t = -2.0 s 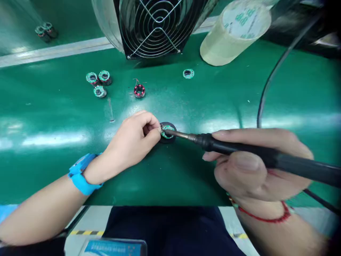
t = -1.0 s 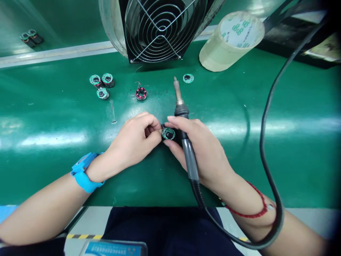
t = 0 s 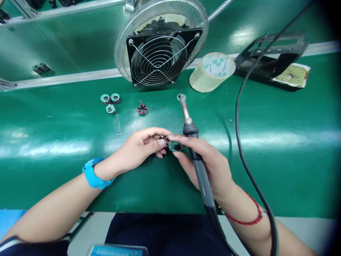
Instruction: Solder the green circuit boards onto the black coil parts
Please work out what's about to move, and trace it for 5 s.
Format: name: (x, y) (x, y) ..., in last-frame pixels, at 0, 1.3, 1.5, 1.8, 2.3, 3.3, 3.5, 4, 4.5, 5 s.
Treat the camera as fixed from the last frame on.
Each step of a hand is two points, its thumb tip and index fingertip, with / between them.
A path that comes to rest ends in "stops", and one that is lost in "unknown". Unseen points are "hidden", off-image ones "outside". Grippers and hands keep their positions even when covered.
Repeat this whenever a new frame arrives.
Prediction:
black and grey soldering iron: (196, 156) (205, 151) (213, 151) (201, 150) (208, 155) (196, 157) (196, 153) (189, 153) (183, 150) (235, 132)
round green circuit board: (175, 146) (103, 95) stops
black coil with red windings: (142, 110) (142, 110) (144, 110) (165, 133) (186, 147) (177, 148) (177, 144) (170, 145) (169, 145) (176, 144)
left hand: (167, 142)/(173, 137) (133, 115)/(137, 99) (143, 114)/(145, 107) (173, 136)/(164, 134) (184, 151)/(171, 158) (171, 148)/(163, 154) (160, 150)/(153, 156) (162, 151)/(154, 158) (153, 124)/(147, 129) (183, 99)/(183, 95)
right hand: (178, 153)/(176, 138) (186, 149)/(186, 131) (189, 150)/(192, 131) (181, 151)/(181, 132) (184, 154)/(188, 138) (175, 153)/(175, 141) (174, 149)/(174, 137) (170, 150)/(169, 139) (171, 150)/(167, 138) (212, 133)/(222, 112)

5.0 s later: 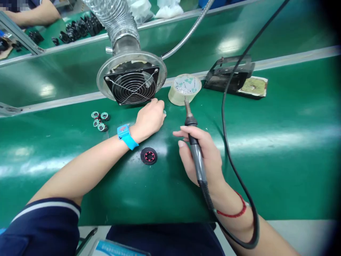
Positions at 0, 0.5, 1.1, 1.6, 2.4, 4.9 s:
black and grey soldering iron: (194, 144) (186, 150) (161, 170) (178, 156) (160, 157) (180, 167)
round green circuit board: (164, 113) (155, 133) (141, 157) (156, 155) (147, 155) (150, 156)
left hand: (163, 114)/(163, 111) (161, 134)/(156, 132) (148, 155)/(142, 157) (148, 166)/(152, 153) (143, 156)/(145, 158) (144, 154)/(144, 157)
right hand: (181, 144)/(181, 128) (170, 151)/(172, 133) (150, 164)/(139, 153) (162, 159)/(160, 142) (153, 162)/(145, 145) (170, 167)/(172, 149)

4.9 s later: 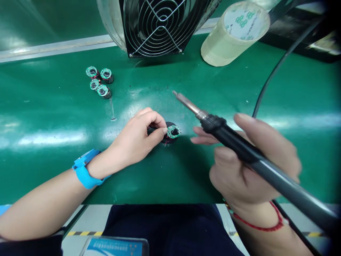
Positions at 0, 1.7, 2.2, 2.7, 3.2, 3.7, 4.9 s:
black and grey soldering iron: (242, 149) (248, 154) (220, 147) (202, 144) (188, 140) (190, 141) (228, 144)
right hand: (209, 148)/(233, 119) (214, 154)/(221, 126) unknown

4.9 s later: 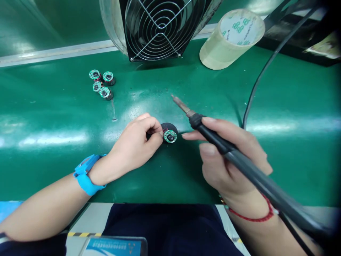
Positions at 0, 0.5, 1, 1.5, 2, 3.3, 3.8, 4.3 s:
black and grey soldering iron: (221, 144) (229, 142) (237, 140) (197, 143) (208, 144) (201, 147) (215, 152) hidden
round green circuit board: (170, 136) (170, 136) (170, 136) (175, 136) (181, 137) hidden hidden hidden
left hand: (156, 134)/(159, 140) (156, 133)/(158, 139) (156, 132)/(159, 139) (164, 141)/(170, 133) (169, 140)/(171, 134) (100, 94)/(100, 82) (124, 98)/(112, 72) (136, 94)/(132, 69)

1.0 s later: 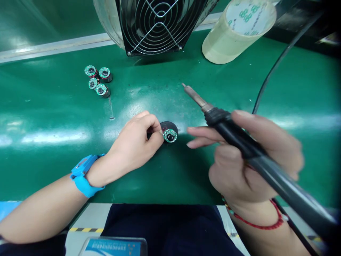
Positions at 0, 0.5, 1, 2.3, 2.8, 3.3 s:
black and grey soldering iron: (244, 142) (198, 144) (210, 145) (203, 148) (218, 154) hidden
round green circuit board: (170, 136) (175, 136) (181, 137) hidden hidden hidden
left hand: (155, 132)/(158, 138) (163, 141)/(170, 132) (169, 139)/(171, 133) (96, 91)/(95, 79) (122, 96)/(108, 68) (134, 91)/(129, 64)
right hand: (207, 143)/(212, 118) (173, 143)/(175, 123) (181, 147)/(192, 125) (181, 145)/(177, 124) (194, 151)/(194, 130) unknown

